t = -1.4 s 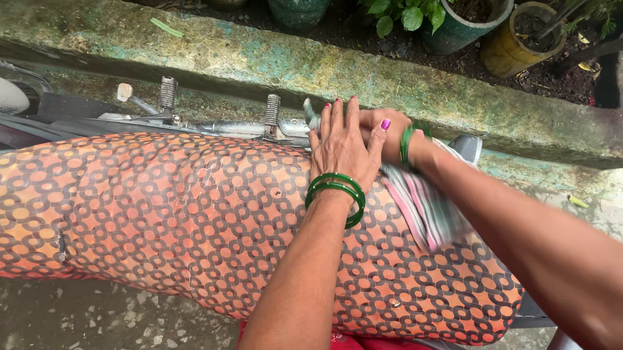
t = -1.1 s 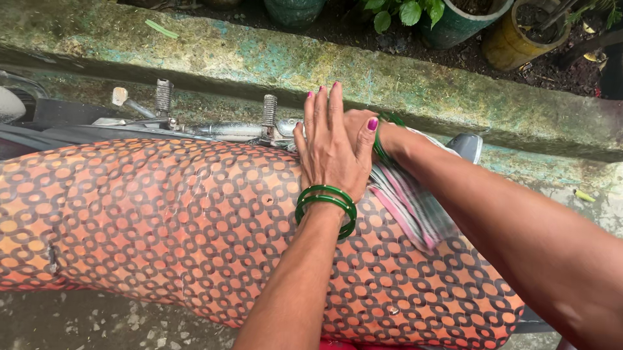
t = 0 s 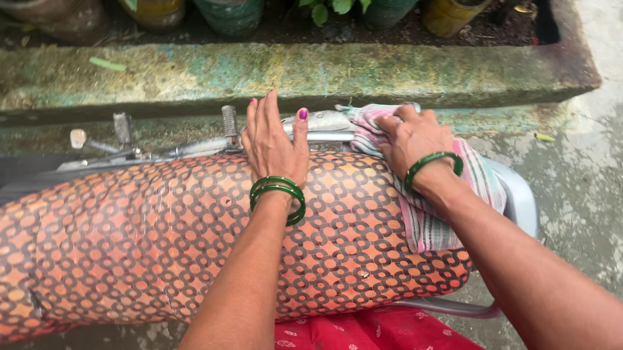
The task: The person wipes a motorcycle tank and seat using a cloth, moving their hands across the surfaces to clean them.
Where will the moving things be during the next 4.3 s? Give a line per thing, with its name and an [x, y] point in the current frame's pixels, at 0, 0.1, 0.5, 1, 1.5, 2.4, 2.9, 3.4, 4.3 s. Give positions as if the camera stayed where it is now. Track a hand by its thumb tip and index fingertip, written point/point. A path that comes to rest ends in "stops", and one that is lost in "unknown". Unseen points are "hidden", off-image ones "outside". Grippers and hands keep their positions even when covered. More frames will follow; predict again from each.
pink, white and green striped cloth: [433, 180] [448, 187] [481, 216] [513, 260] [484, 253] [486, 248] [502, 263] [480, 300] [386, 296]
left hand: [303, 111]/[271, 89] [305, 111]/[273, 91] [387, 133]/[370, 105] [494, 153]/[479, 153] [492, 131]/[463, 149] [485, 172]/[472, 145] [487, 195]/[472, 151] [473, 225]/[473, 155] [408, 284]/[443, 257]
right hand: [381, 146]/[379, 123] [412, 150]/[403, 129] [485, 196]/[521, 152] [491, 271]/[554, 252] [486, 194]/[515, 153] [495, 213]/[542, 172] [488, 267]/[548, 250] [480, 297]/[543, 312] [409, 288]/[439, 309]

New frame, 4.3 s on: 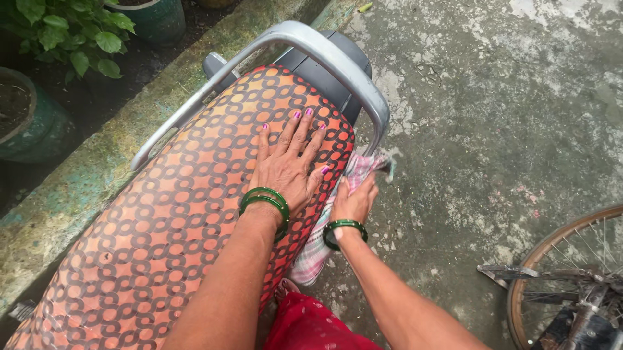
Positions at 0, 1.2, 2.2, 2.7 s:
pink, white and green striped cloth: [339, 199] [302, 264] [347, 187] [380, 86]
left hand: [321, 171]/[320, 127] [328, 173]/[324, 126] [309, 158]/[304, 114] [309, 157]/[294, 110]
right hand: [345, 177]/[378, 169] [315, 234]/[329, 236] [360, 169]/[384, 160] [369, 119]/[379, 78]

